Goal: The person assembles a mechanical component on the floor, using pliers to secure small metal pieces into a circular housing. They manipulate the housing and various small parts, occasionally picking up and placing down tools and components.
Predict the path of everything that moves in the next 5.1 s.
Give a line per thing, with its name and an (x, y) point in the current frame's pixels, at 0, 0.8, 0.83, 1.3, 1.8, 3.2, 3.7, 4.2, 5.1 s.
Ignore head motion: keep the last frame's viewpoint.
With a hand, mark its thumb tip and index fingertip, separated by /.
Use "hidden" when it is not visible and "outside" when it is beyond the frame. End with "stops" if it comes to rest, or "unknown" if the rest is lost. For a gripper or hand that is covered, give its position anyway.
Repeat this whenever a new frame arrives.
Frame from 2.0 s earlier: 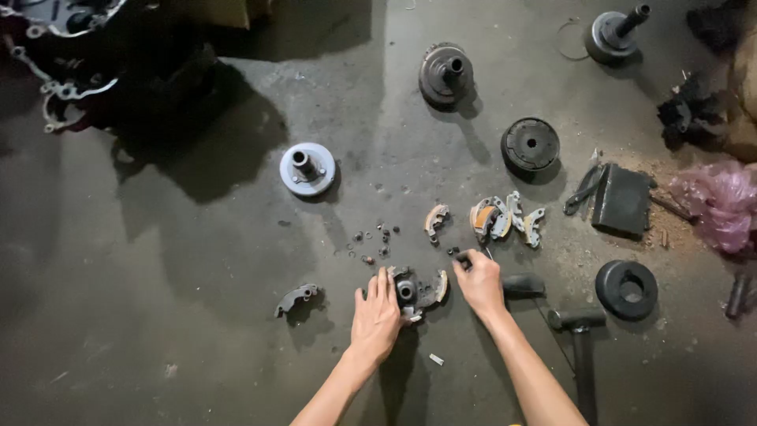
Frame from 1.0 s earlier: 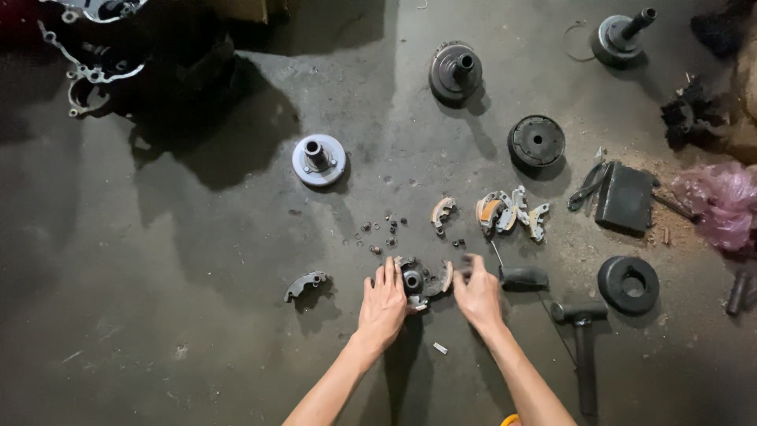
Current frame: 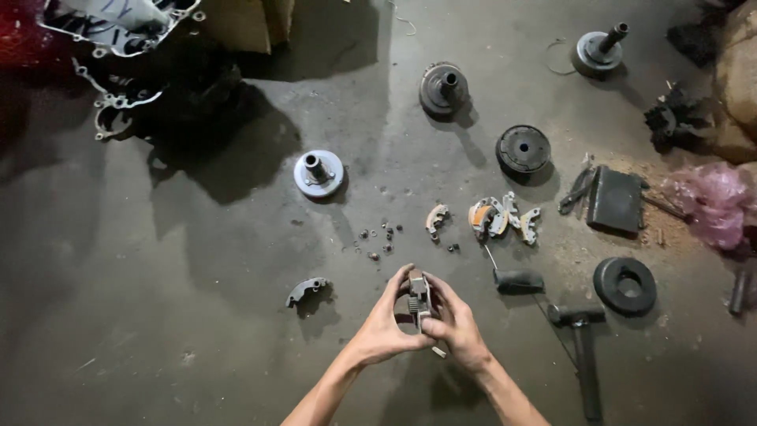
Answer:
round centrifugal clutch assembly: (419, 302) (406, 297) (406, 295) (402, 296) (405, 298) (400, 294) (400, 295) (401, 294) (412, 307)
left hand: (427, 339)/(411, 267) (397, 328)/(403, 270) (400, 325)/(397, 270) (392, 311)/(382, 276) (410, 322)/(385, 277) (400, 316)/(382, 276) (393, 309)/(381, 276) (406, 322)/(386, 267) (422, 343)/(408, 277)
right hand: (425, 326)/(421, 276) (429, 290)/(434, 276) (425, 288)/(433, 274) (417, 283)/(435, 281) (447, 257)/(446, 248) (411, 286)/(411, 275) (413, 267)/(415, 265) (426, 279)/(431, 262) (419, 331)/(414, 283)

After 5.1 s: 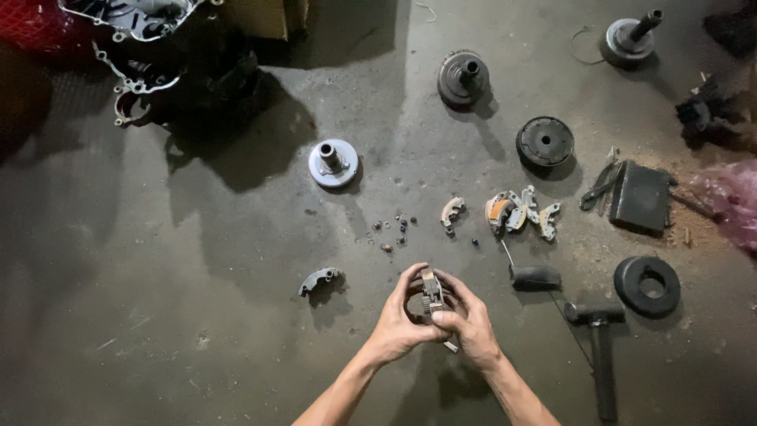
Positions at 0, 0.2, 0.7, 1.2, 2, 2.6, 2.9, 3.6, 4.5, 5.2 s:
round centrifugal clutch assembly: (431, 297) (432, 293) (412, 289) (411, 286) (408, 289) (408, 286) (410, 283) (424, 303) (422, 296) (412, 296)
left hand: (440, 333)/(428, 267) (442, 321)/(427, 262) (414, 313)/(394, 261) (418, 313)/(393, 266) (414, 309)/(391, 266) (414, 310)/(389, 265) (417, 313)/(390, 265) (440, 341)/(403, 262) (420, 322)/(423, 265) (358, 271)/(357, 249)
right hand: (437, 322)/(433, 274) (437, 309)/(432, 273) (423, 279)/(440, 256) (464, 256)/(475, 244) (415, 273)/(416, 268) (425, 271)/(428, 265) (435, 276)/(436, 251) (447, 299)/(431, 290) (440, 295)/(454, 263) (380, 234)/(383, 229)

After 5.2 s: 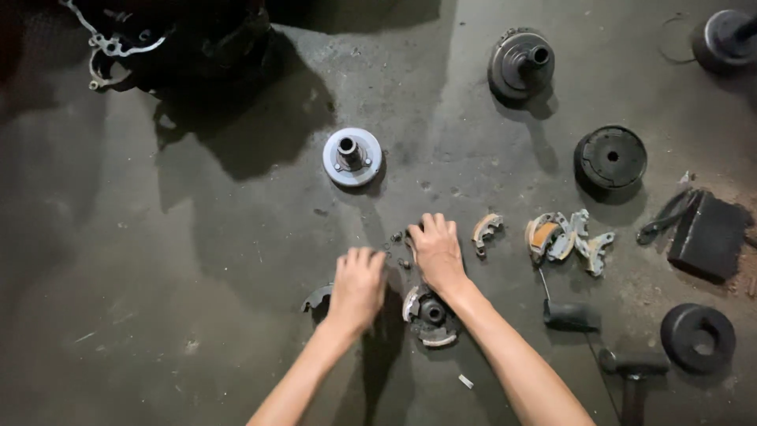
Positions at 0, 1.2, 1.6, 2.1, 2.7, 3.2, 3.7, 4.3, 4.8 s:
dark metal pliers: (666, 214) (666, 214) (666, 214) (666, 214) (666, 214) (666, 214) (686, 218) outside (474, 278)
left hand: (381, 280)/(382, 257) (392, 243)/(388, 235) (412, 294)/(411, 292) (416, 336)/(419, 324) (423, 324)/(426, 301) (388, 243)/(387, 244) (404, 260)/(404, 255) (411, 269)/(416, 258) (423, 284)/(424, 276)
right hand: (408, 238)/(413, 233) (427, 286)/(433, 285) (465, 266)/(466, 260) (418, 276)/(419, 260) (465, 264)/(470, 248) (577, 381)/(578, 370) (664, 235)/(676, 252) outside (468, 299)/(458, 311)

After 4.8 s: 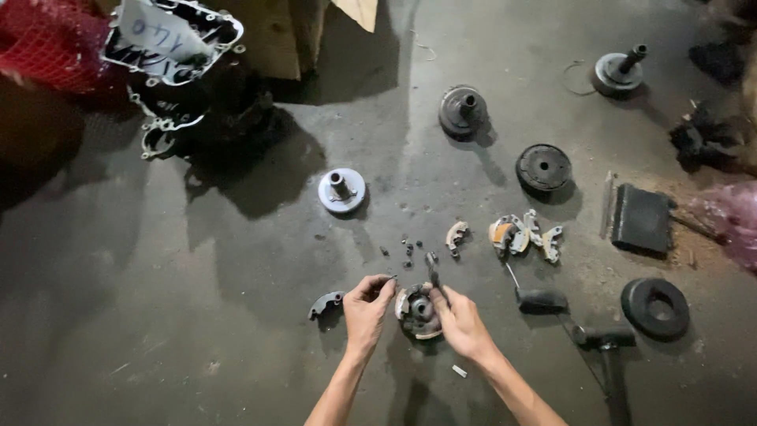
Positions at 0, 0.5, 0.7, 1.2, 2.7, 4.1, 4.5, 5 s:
dark metal pliers: (434, 277) (412, 297) (413, 297) (414, 302) (456, 337) (428, 301) stops
left hand: (392, 285)/(393, 280) (400, 290)/(398, 281) (403, 291)/(400, 283) (400, 297)/(400, 293) (401, 283)/(398, 285) (404, 295)/(406, 283) (409, 287)/(409, 287) (409, 291)/(407, 292)
right hand: (432, 296)/(427, 310) (415, 311)/(424, 326) (419, 307)/(425, 330) (417, 312)/(421, 340) (463, 342)/(451, 348) (430, 292)/(432, 309) (427, 288)/(431, 307) (429, 291)/(436, 305)

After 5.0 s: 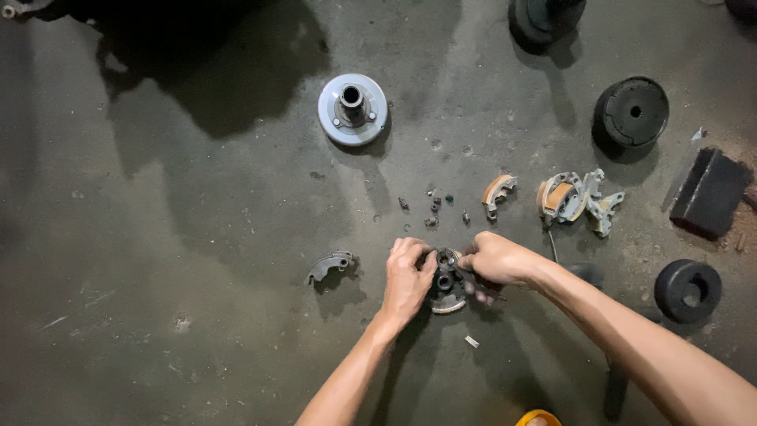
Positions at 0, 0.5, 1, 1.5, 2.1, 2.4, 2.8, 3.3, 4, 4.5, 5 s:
dark metal pliers: (468, 276) (471, 276) (472, 277) (471, 265) (546, 256) (510, 290) (481, 312) (455, 303) (452, 297) (441, 272) (490, 250)
left hand: (434, 255)/(433, 256) (433, 254)/(434, 254) (432, 255)/(432, 255) (431, 255)/(432, 255) (434, 235)/(436, 238) (433, 232)/(430, 229) (420, 262)/(414, 257) (434, 278)/(433, 275) (436, 280)/(436, 280) (417, 287)/(421, 282) (404, 265)/(407, 265)
right hand: (463, 261)/(470, 280) (464, 262)/(471, 281) (464, 260)/(470, 279) (462, 252)/(475, 273) (518, 267)/(512, 261) (494, 293)/(489, 302) (471, 302)/(459, 311) (450, 298)/(442, 315) (449, 295)/(445, 313) (437, 272)/(441, 271) (469, 254)/(470, 240)

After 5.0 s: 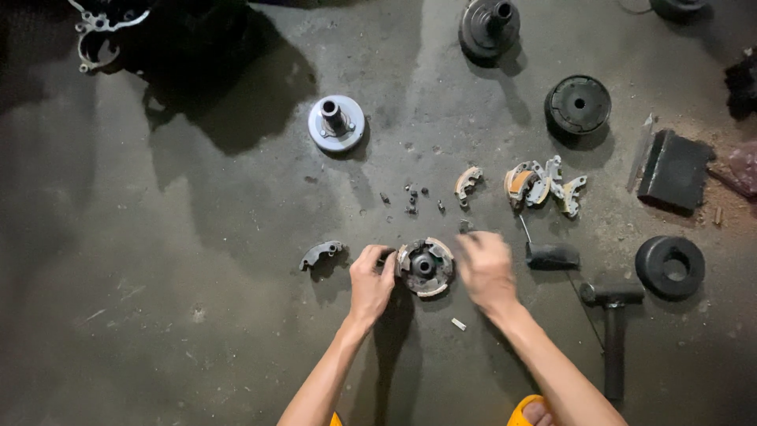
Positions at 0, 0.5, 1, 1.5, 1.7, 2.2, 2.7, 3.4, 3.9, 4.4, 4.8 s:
dark metal pliers: (471, 239) (483, 243) (483, 243) (483, 243) (483, 243) (483, 243) (483, 243) (484, 239) (452, 271) (451, 267) (451, 264)
left hand: (394, 255)/(396, 255) (382, 272)/(383, 272) (389, 276)/(391, 274) (391, 277)/(393, 275) (392, 276)/(394, 276) (389, 273)/(390, 272) (412, 238)/(410, 242) (418, 245)/(417, 244) (419, 254)/(421, 239) stops
right hand: (459, 251)/(458, 237) (419, 247)/(423, 251) (421, 250)/(424, 246) (422, 244)/(429, 240) (453, 251)/(461, 247) (449, 276)/(452, 270) (459, 257)/(465, 254) (472, 243)/(476, 254) (445, 253)/(449, 276) (442, 248)/(454, 268) (442, 248)/(454, 271)

